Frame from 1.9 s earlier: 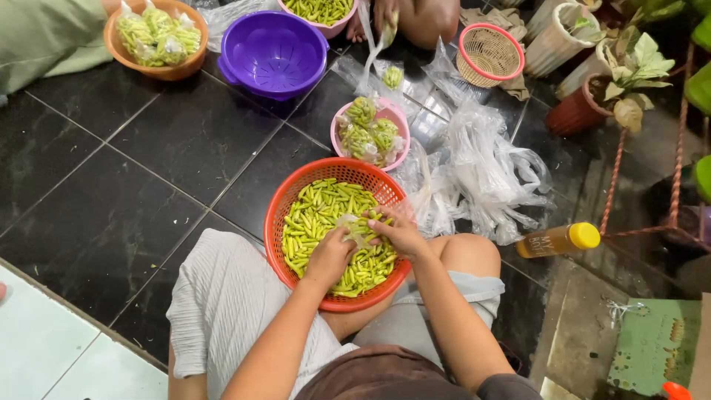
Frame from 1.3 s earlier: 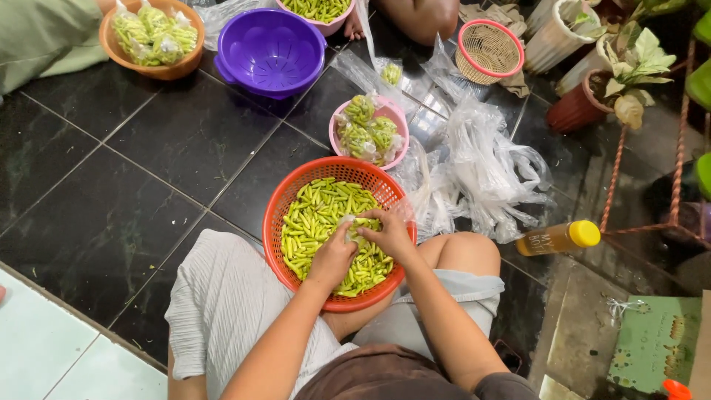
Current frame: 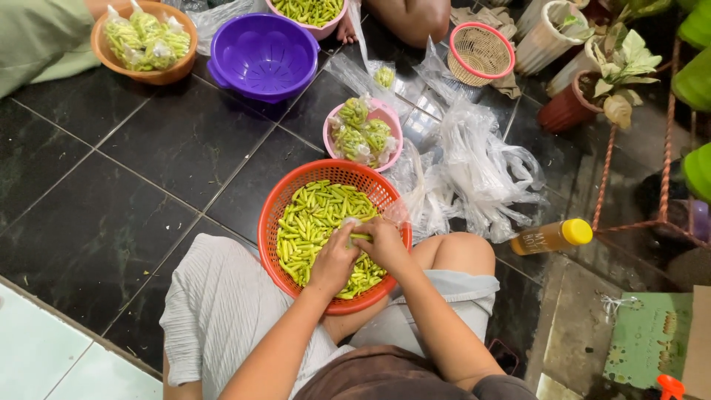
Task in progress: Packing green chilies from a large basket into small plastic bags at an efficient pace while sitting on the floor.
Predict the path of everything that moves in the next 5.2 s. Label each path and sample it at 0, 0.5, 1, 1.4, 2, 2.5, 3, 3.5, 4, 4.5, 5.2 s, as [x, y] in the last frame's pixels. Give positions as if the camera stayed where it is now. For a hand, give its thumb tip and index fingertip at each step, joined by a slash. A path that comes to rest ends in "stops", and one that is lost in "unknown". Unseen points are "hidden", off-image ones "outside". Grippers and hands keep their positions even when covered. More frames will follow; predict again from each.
small clear plastic bag of green chilies: [351, 230] [350, 230] [344, 225] [320, 217] [321, 216] [318, 214] [339, 227] [343, 235] [347, 237] stops
left hand: [359, 252]/[356, 250] [360, 247]/[356, 250] [349, 239]/[346, 238] [331, 230]/[329, 228] [331, 231]/[330, 231] [330, 227]/[328, 225] [347, 244]/[346, 243] [350, 254]/[349, 257] [353, 255]/[356, 259] [354, 249]/[358, 252] [347, 242]/[350, 243]
right hand: [357, 243]/[355, 233] [358, 242]/[356, 226] [391, 237]/[396, 225] [458, 281]/[468, 277] [346, 272]/[333, 251] [345, 259]/[342, 251] [368, 233]/[364, 222] [357, 242]/[354, 233] [361, 240]/[360, 241] [359, 241]/[350, 226] [361, 231]/[361, 222]

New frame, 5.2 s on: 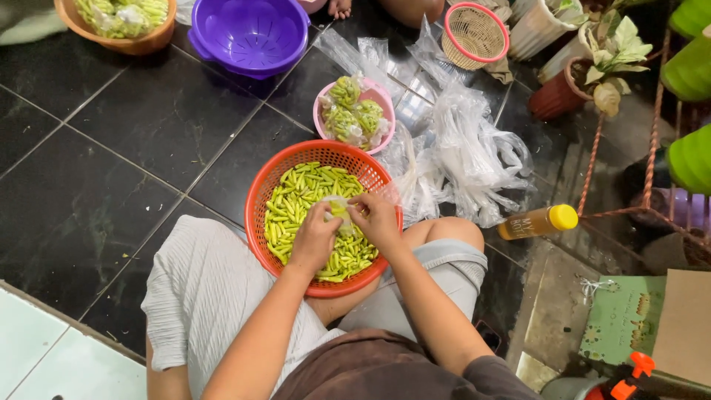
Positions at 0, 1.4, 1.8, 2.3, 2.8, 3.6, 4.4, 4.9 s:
small clear plastic bag of green chilies: [338, 213] [318, 203] [317, 203] [325, 205] [335, 209] stops
left hand: [335, 224]/[339, 225] [321, 221]/[321, 214] [318, 220]/[321, 215] [323, 218]/[326, 220] [340, 230]/[340, 230] stops
right hand: [350, 212]/[350, 204] [335, 243]/[335, 230] [342, 234]/[337, 224] [356, 208]/[352, 205] [347, 211]/[342, 206] [345, 221]/[340, 211] stops

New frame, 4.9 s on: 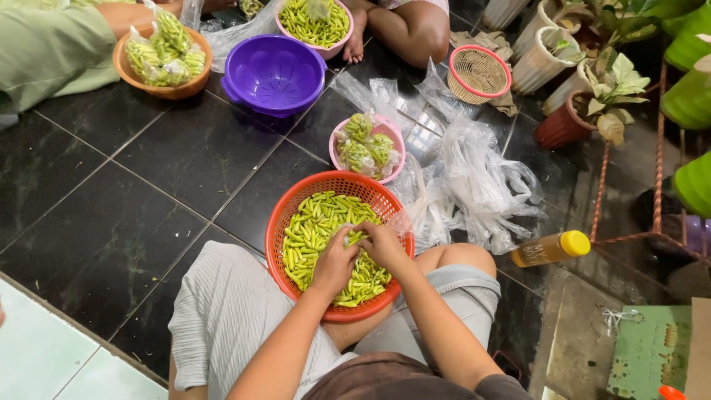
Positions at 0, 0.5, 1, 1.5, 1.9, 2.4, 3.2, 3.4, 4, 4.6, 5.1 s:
small clear plastic bag of green chilies: [352, 237] [351, 235] [352, 236] [356, 237] [360, 240] [347, 234] [356, 234] [358, 233] [352, 231] [332, 223] [344, 226]
left hand: [358, 251]/[359, 254] [356, 251]/[355, 255] [358, 249]/[356, 253] [360, 253]/[357, 256] [356, 254]/[360, 251] [343, 243]/[343, 240] [354, 247]/[357, 241] [356, 247]/[359, 243] [359, 247]/[360, 241] [334, 233]/[334, 237] [349, 243]/[347, 243]
right hand: [360, 245]/[354, 231] [363, 243]/[351, 226] [369, 237]/[360, 224] [360, 239]/[364, 228] [370, 227]/[372, 221] [367, 230]/[372, 223] [382, 256]/[383, 246] [395, 237]/[394, 226] [362, 244]/[357, 216] [359, 282]/[360, 264] [367, 274]/[364, 268]

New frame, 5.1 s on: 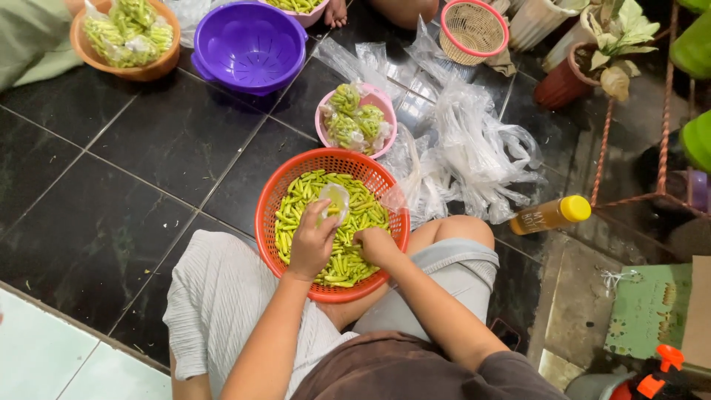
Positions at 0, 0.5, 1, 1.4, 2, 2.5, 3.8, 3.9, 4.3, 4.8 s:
small clear plastic bag of green chilies: [333, 206] [343, 208] [342, 210] [358, 250] [371, 247] [352, 222] [349, 233] [349, 234] [353, 239] [350, 233]
left hand: [340, 223]/[338, 222] [352, 229]/[347, 224] [340, 222]/[347, 219] [367, 266]/[367, 253] [364, 266]/[365, 271] [333, 235]/[337, 249] [341, 238]/[339, 234] [341, 235]/[340, 234] [341, 238]/[348, 230] [347, 236]/[353, 236]
right hand: [362, 251]/[359, 246] [365, 213]/[365, 196] [347, 242]/[352, 217] [353, 213]/[365, 224] [416, 209]/[403, 205] [381, 220]/[382, 208] [350, 235]/[351, 233] [351, 233]/[350, 231] [351, 226]/[350, 219] [349, 227]/[348, 213]

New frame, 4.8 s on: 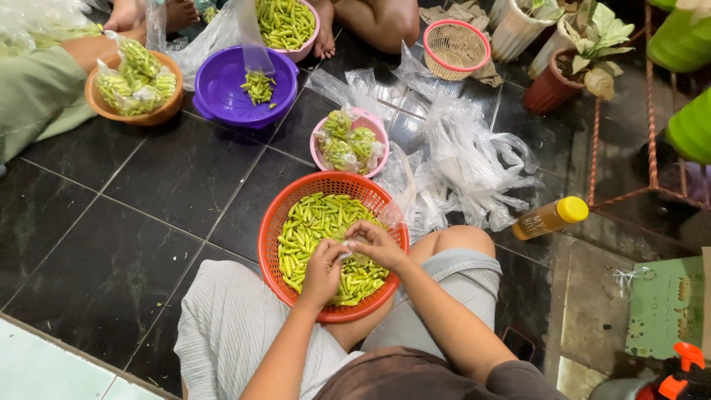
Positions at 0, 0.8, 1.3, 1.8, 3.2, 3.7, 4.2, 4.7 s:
small clear plastic bag of green chilies: [347, 253] [354, 251] [348, 250] [344, 259] [350, 131] stops
small clear plastic bag: [391, 214] [391, 214] [391, 214] [391, 214] [391, 214] [366, 230] [362, 211] [362, 210]
left hand: [344, 256]/[351, 255] [344, 252]/[349, 240] [346, 253]/[345, 247] [343, 252]/[343, 253] [325, 240]/[322, 239] [375, 279]/[349, 234] [354, 257]/[352, 250] [362, 263]/[352, 257]
right hand: [346, 247]/[344, 234] [348, 248]/[348, 235] [349, 244]/[356, 232] [351, 251]/[341, 247] [373, 148]/[371, 131] [363, 222]/[369, 203] [356, 244]/[364, 229] [355, 249]/[362, 234]

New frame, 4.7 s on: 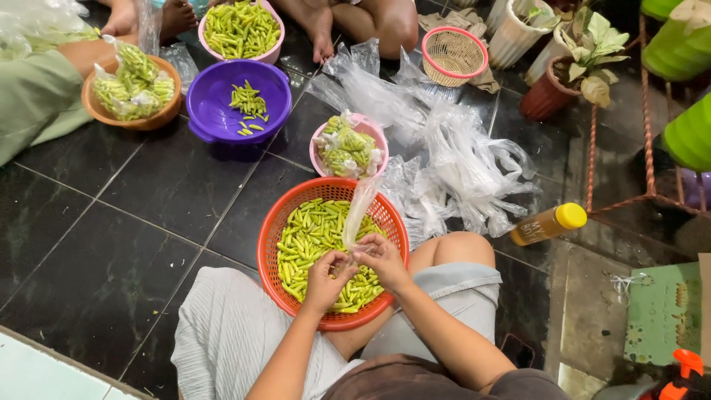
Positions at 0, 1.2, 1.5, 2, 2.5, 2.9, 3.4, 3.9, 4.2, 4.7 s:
small clear plastic bag: [359, 217] [347, 221] [340, 239] [343, 249] [338, 258] [345, 256] [347, 261] [358, 257] [358, 263] [325, 239]
left hand: [360, 270]/[350, 263] [361, 274]/[349, 275] [343, 265]/[343, 260] [338, 267]/[336, 266] [350, 271]/[354, 259] [346, 266]/[349, 258] [341, 256]/[343, 261] [366, 279]/[360, 276] [356, 276]/[352, 274] [329, 260]/[330, 253]
right hand: [352, 256]/[360, 241] [360, 258]/[362, 252] [350, 264]/[355, 248] [354, 265]/[353, 257] [361, 260]/[359, 253] [358, 265]/[357, 256] [358, 266]/[349, 258] [371, 265]/[368, 259] [372, 261]/[354, 257] [351, 247]/[353, 228]

